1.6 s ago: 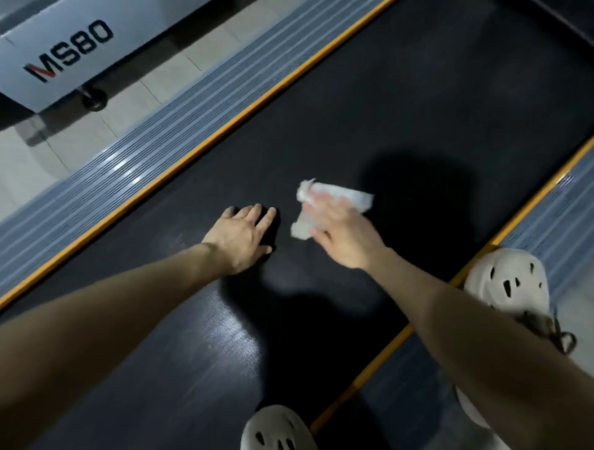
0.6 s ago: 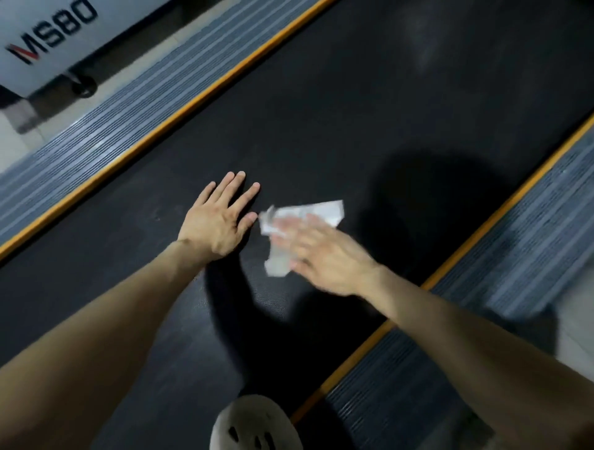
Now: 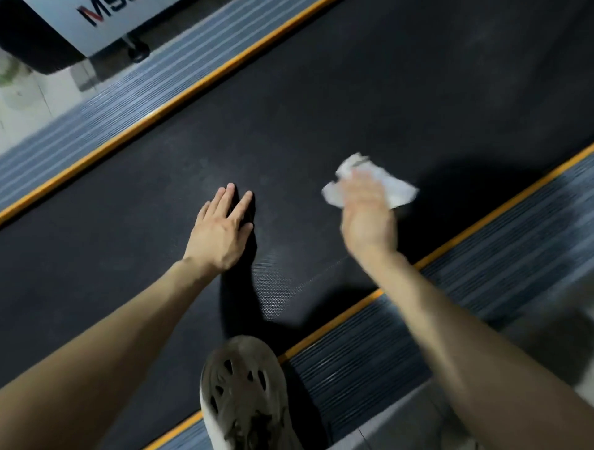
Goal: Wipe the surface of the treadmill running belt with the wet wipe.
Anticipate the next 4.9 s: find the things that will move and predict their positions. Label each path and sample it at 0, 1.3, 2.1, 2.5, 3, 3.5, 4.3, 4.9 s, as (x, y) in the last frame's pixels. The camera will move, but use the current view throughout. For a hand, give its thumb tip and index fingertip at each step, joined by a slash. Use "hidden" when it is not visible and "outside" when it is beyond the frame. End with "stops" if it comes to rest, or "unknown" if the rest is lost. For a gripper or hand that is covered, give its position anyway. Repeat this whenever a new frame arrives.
white wet wipe: (368, 183) (362, 226) (369, 216) (377, 226) (444, 181) (400, 196) (393, 221) (461, 162)
left hand: (248, 224)/(246, 191) (327, 201)/(329, 175) (305, 198)/(321, 176) (320, 187)/(335, 170) (336, 180)/(339, 153) (333, 180)/(338, 154) (334, 180)/(338, 153) (342, 177)/(348, 152)
right hand: (350, 197)/(356, 165) (376, 224)/(383, 203) (372, 229)/(383, 214) (373, 244)/(382, 238) (441, 189)/(442, 198) (403, 205)/(410, 185) (395, 229)/(406, 212) (469, 167)/(455, 165)

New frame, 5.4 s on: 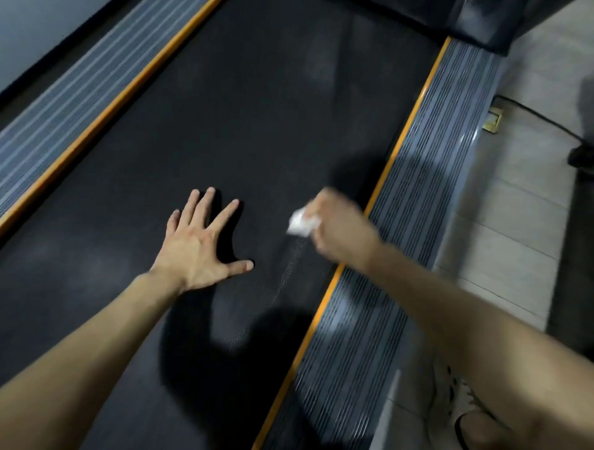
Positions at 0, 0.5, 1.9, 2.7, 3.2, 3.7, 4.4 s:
white wet wipe: (302, 223) (264, 249) (182, 266) (179, 158) (118, 204) (129, 120) (165, 201)
left hand: (256, 264)/(236, 196) (253, 280)/(239, 192) (170, 243)/(122, 173) (119, 204)/(108, 193) (111, 211)/(94, 199) (113, 211)/(94, 200) (122, 205)/(105, 191)
right hand: (321, 224)/(307, 223) (271, 254)/(259, 253) (205, 260)/(187, 267) (193, 159)/(187, 159) (127, 204)/(123, 208) (137, 114)/(142, 118) (176, 200)/(171, 211)

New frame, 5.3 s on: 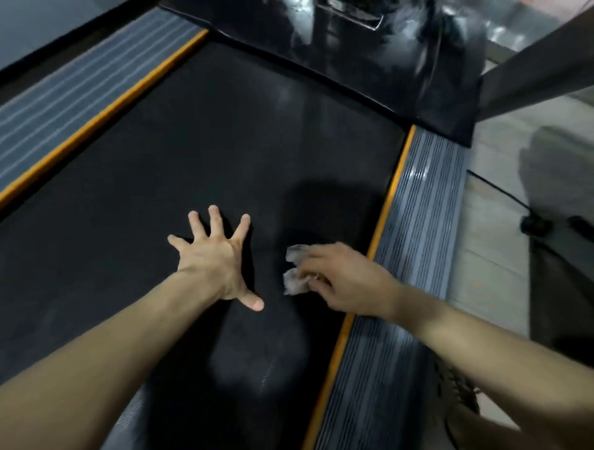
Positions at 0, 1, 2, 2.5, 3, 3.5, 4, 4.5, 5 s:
white wet wipe: (298, 271) (367, 149) (351, 116) (350, 158) (333, 128) (334, 110) (290, 88) (236, 78) (191, 98)
left hand: (267, 305)/(245, 207) (289, 255)/(300, 166) (288, 252)/(299, 162) (290, 253)/(300, 164) (293, 242)/(293, 163) (275, 147)/(259, 116) (275, 143)/(259, 121) (228, 146)/(188, 110) (222, 138)/(184, 114)
right hand: (311, 279)/(298, 276) (379, 154)/(371, 160) (360, 117)/(358, 113) (353, 162)/(348, 157) (340, 134)/(333, 134) (353, 120)/(337, 114) (307, 98)/(298, 96) (253, 83)/(247, 80) (208, 105)/(188, 98)

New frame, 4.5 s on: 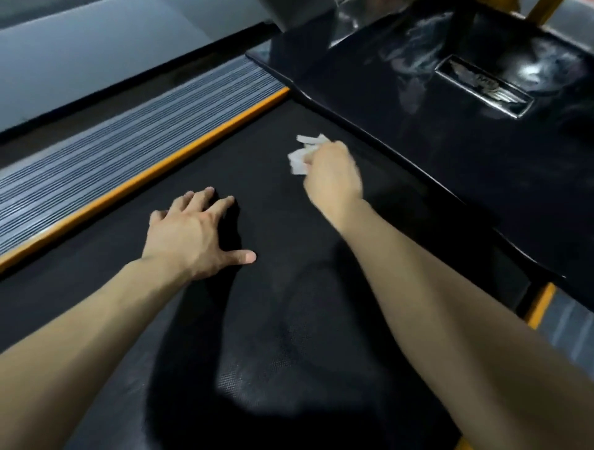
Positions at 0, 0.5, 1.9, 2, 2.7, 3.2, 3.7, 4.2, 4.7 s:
white wet wipe: (304, 155) (242, 174) (264, 153) (177, 198) (226, 185) (99, 400) (186, 259) (164, 208) (56, 408)
left hand: (262, 252)/(233, 189) (255, 245)/(226, 193) (94, 289)/(78, 266) (82, 302)/(68, 275) (80, 303)/(70, 280) (72, 346)/(66, 292) outside/(80, 326) outside outside
right hand: (323, 166)/(317, 157) (259, 185)/(240, 172) (270, 168)/(276, 151) (191, 210)/(181, 197) (240, 202)/(238, 188) (134, 380)/(134, 375) (211, 274)/(206, 278) (172, 230)/(172, 216) (92, 390)/(75, 401)

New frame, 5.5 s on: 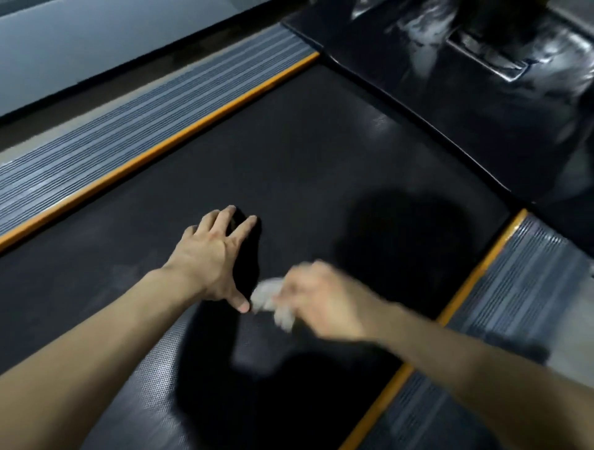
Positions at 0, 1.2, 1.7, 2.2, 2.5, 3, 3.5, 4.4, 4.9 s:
white wet wipe: (272, 300) (266, 177) (312, 182) (303, 275) (339, 291) (345, 274) (261, 235) (152, 211) (138, 206)
left hand: (257, 316)/(258, 206) (262, 287)/(260, 186) (261, 286)/(259, 184) (253, 285)/(254, 197) (248, 280)/(261, 228) (243, 276)/(251, 235) (94, 331)/(98, 293) outside (97, 292)/(83, 253)
right hand: (297, 297)/(282, 303) (288, 185)/(281, 184) (329, 196)/(320, 196) (300, 317)/(299, 275) (325, 336)/(332, 295) (330, 313)/(336, 275) (259, 260)/(258, 253) (169, 236)/(137, 218) (159, 206)/(130, 201)

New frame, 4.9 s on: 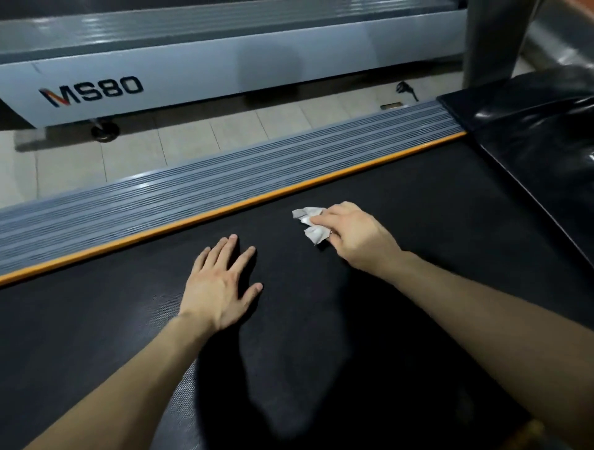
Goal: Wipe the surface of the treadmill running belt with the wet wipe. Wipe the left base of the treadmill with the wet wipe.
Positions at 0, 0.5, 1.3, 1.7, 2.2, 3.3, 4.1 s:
white wet wipe: (314, 224) (284, 183) (169, 221) (31, 272) outside outside outside
left hand: (262, 279)/(251, 242) (263, 277)/(252, 240) (123, 317)/(119, 277) outside outside outside outside
right hand: (331, 230)/(308, 217) (303, 184)/(279, 184) (187, 220)/(157, 221) (62, 263)/(23, 270) outside outside outside

